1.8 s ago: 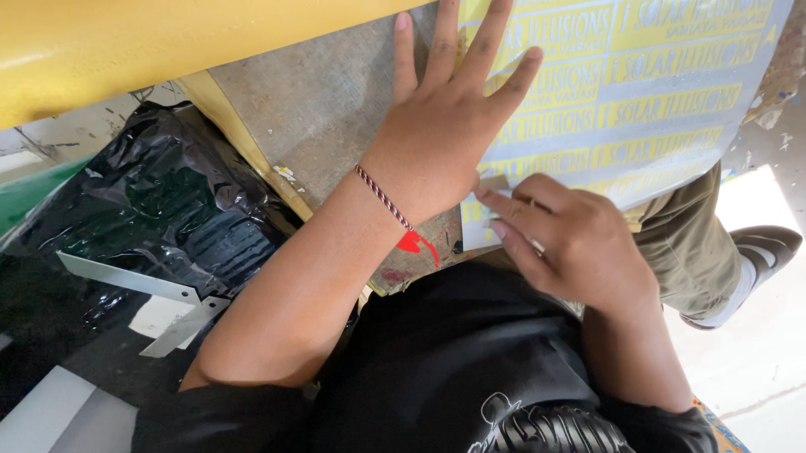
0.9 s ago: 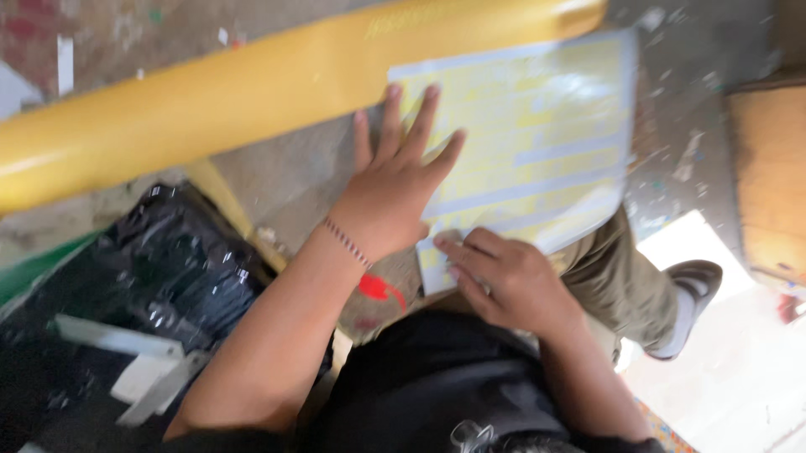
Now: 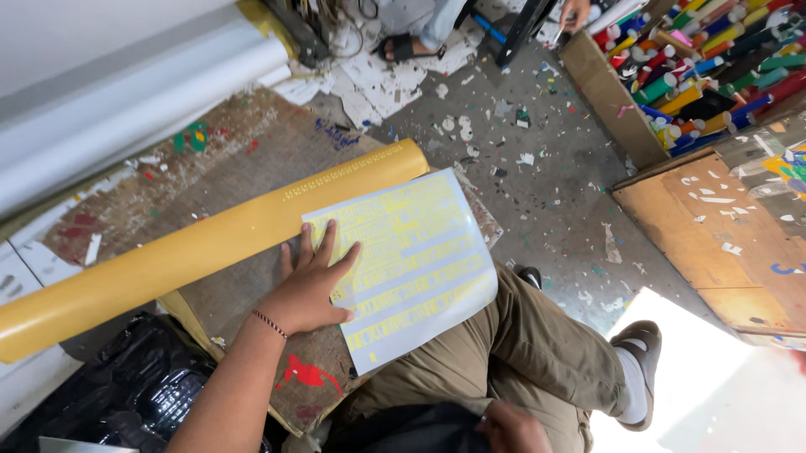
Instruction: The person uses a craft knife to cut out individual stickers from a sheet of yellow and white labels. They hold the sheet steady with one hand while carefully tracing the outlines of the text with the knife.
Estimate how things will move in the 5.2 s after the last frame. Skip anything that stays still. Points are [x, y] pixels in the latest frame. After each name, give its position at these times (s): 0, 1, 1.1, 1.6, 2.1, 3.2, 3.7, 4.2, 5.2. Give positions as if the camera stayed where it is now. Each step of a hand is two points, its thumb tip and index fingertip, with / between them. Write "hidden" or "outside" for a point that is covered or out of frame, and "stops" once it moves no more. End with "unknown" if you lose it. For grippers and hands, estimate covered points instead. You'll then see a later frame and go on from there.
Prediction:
craft knife with wooden handle: hidden [486, 379] [489, 380] [508, 377] [517, 378] [524, 369] [517, 343] [374, 213] [302, 189]
left hand: [349, 319]/[356, 245] [359, 230]/[359, 219] [371, 258]/[373, 249] [411, 385]/[403, 384] [482, 393]/[470, 387] [460, 384]/[461, 362] [319, 267]/[319, 250] [314, 260]/[282, 226] [312, 266]/[280, 221]
right hand: [492, 416]/[501, 411] [485, 381]/[473, 382] [487, 381]/[475, 382] [507, 376]/[495, 380] [516, 369]/[502, 371] [516, 369]/[499, 376] [523, 331]/[491, 333] [351, 221]/[355, 214] [280, 197]/[297, 188]

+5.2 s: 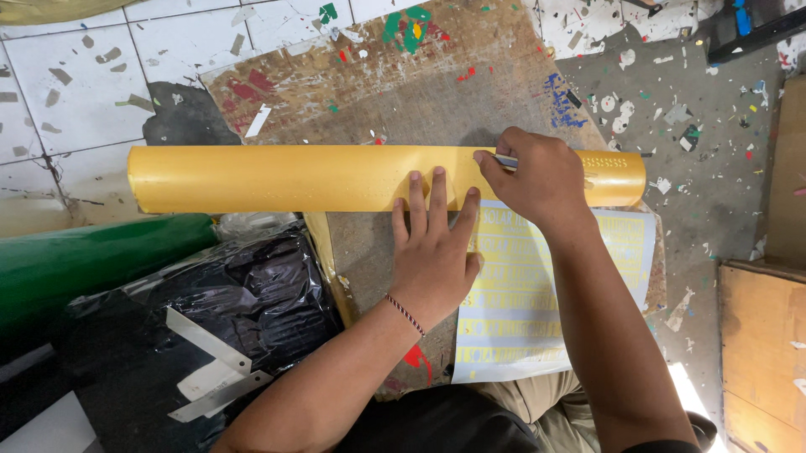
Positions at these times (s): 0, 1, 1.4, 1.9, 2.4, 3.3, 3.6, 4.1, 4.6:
craft knife with wooden handle: [511, 162] [507, 161] [509, 162] [509, 160] [508, 161] [563, 203] [558, 300] [513, 352] [515, 353]
left hand: [476, 258]/[474, 191] [474, 258]/[471, 192] [474, 258]/[471, 192] [475, 260]/[471, 192] [476, 259]/[470, 192] [473, 259]/[470, 189] [470, 263]/[471, 199] [459, 302]/[441, 304] [451, 317]/[440, 321]
right hand: [481, 158]/[504, 156] [479, 158]/[502, 154] [479, 156]/[501, 154] [477, 154]/[498, 150] [476, 156]/[499, 152] [522, 195]/[538, 199] [527, 288]/[536, 286] [491, 343]/[495, 331] [485, 351]/[488, 339]

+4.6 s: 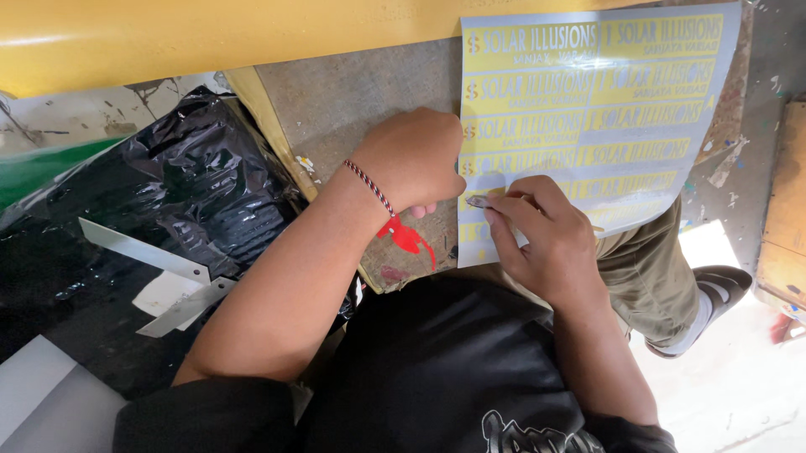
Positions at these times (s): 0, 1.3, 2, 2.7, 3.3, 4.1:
craft knife with wooden handle: [526, 211] [527, 213] [529, 215] [532, 206] [533, 207] [599, 40]
left hand: [445, 181]/[434, 189] [446, 194]/[432, 202] [450, 197]/[441, 176] [453, 205]/[441, 177] [458, 199]/[442, 179] [468, 103]/[455, 23]
right hand: [491, 215]/[493, 201] [487, 215]/[490, 203] [489, 216]/[491, 203] [507, 202]/[513, 188] [507, 200]/[515, 190] [552, 29]/[568, 25]

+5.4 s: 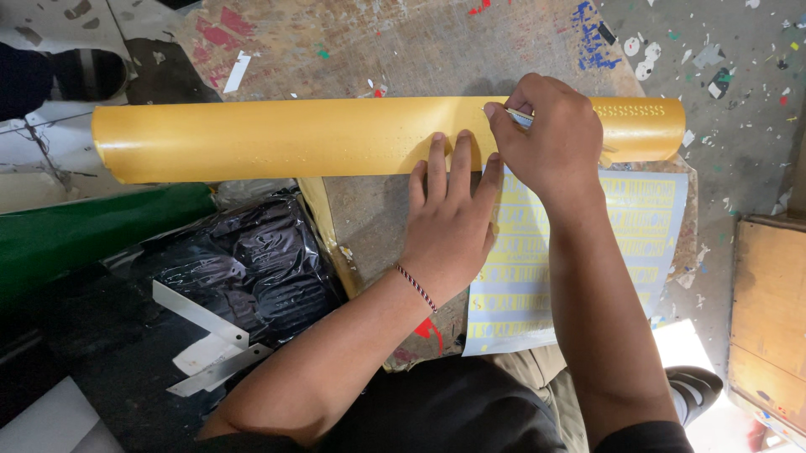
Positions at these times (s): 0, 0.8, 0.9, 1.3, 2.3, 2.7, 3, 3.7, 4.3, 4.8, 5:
craft knife with wooden handle: [524, 121] [525, 120] [526, 120] [523, 119] [606, 221] [533, 318] [526, 318] stops
right hand: [493, 107]/[516, 110] [494, 108]/[517, 110] [493, 107]/[517, 110] [489, 107]/[517, 112] [559, 205]/[581, 217] [496, 304]/[515, 306] stops

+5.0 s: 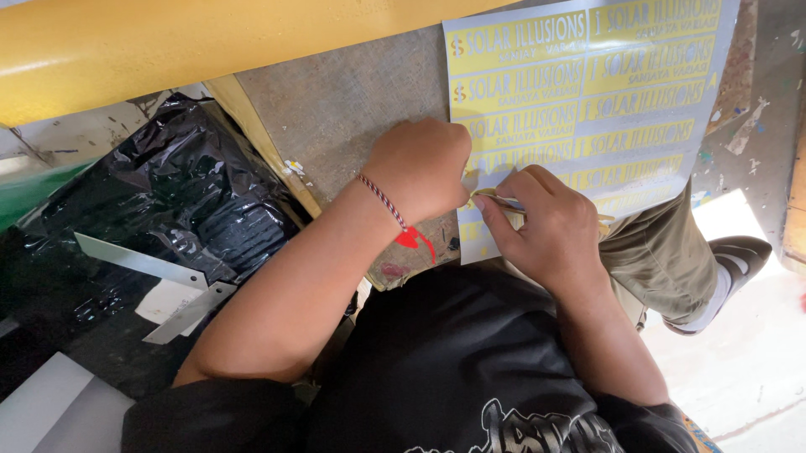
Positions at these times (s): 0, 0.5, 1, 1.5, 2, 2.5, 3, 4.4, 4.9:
craft knife with wooden handle: [519, 206] [517, 205] [515, 207] [512, 206] [509, 208] [540, 211] [521, 210] [511, 215] [554, 223]
left hand: [452, 192]/[444, 176] [446, 197]/[436, 193] [454, 196]/[442, 184] [464, 200]/[443, 175] [467, 202]/[452, 173] [448, 195]/[443, 195] [463, 181]/[444, 196] stops
right hand: [481, 198]/[506, 198] [481, 200]/[504, 198] [481, 200]/[503, 198] [480, 202]/[503, 199] [484, 202]/[502, 199] [501, 199]/[522, 197] [482, 204]/[507, 197] [464, 213]/[502, 207] [514, 211]/[527, 204]

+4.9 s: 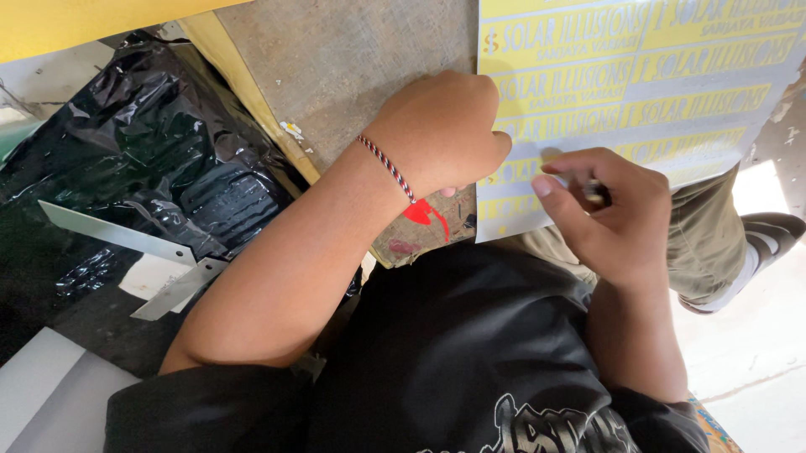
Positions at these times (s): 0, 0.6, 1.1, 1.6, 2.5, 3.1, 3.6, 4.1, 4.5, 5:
craft knife with wooden handle: [589, 194] [770, 207] outside [793, 218] [707, 241] [616, 232] [668, 198] [676, 202] [672, 199] [669, 195]
left hand: [492, 139]/[467, 154] [495, 139]/[464, 173] [513, 141]/[475, 173] [523, 137]/[484, 168] [608, 193]/[605, 185] [600, 143]/[595, 151] [609, 149]/[608, 162] [617, 170]/[616, 176] stops
right hand: [543, 178]/[558, 171] [740, 171]/[722, 191] outside outside [661, 229]/[666, 183] [590, 180]/[612, 138] [672, 199]/[666, 137] [639, 168]/[653, 161] [634, 163]/[647, 156] [633, 160]/[642, 154]

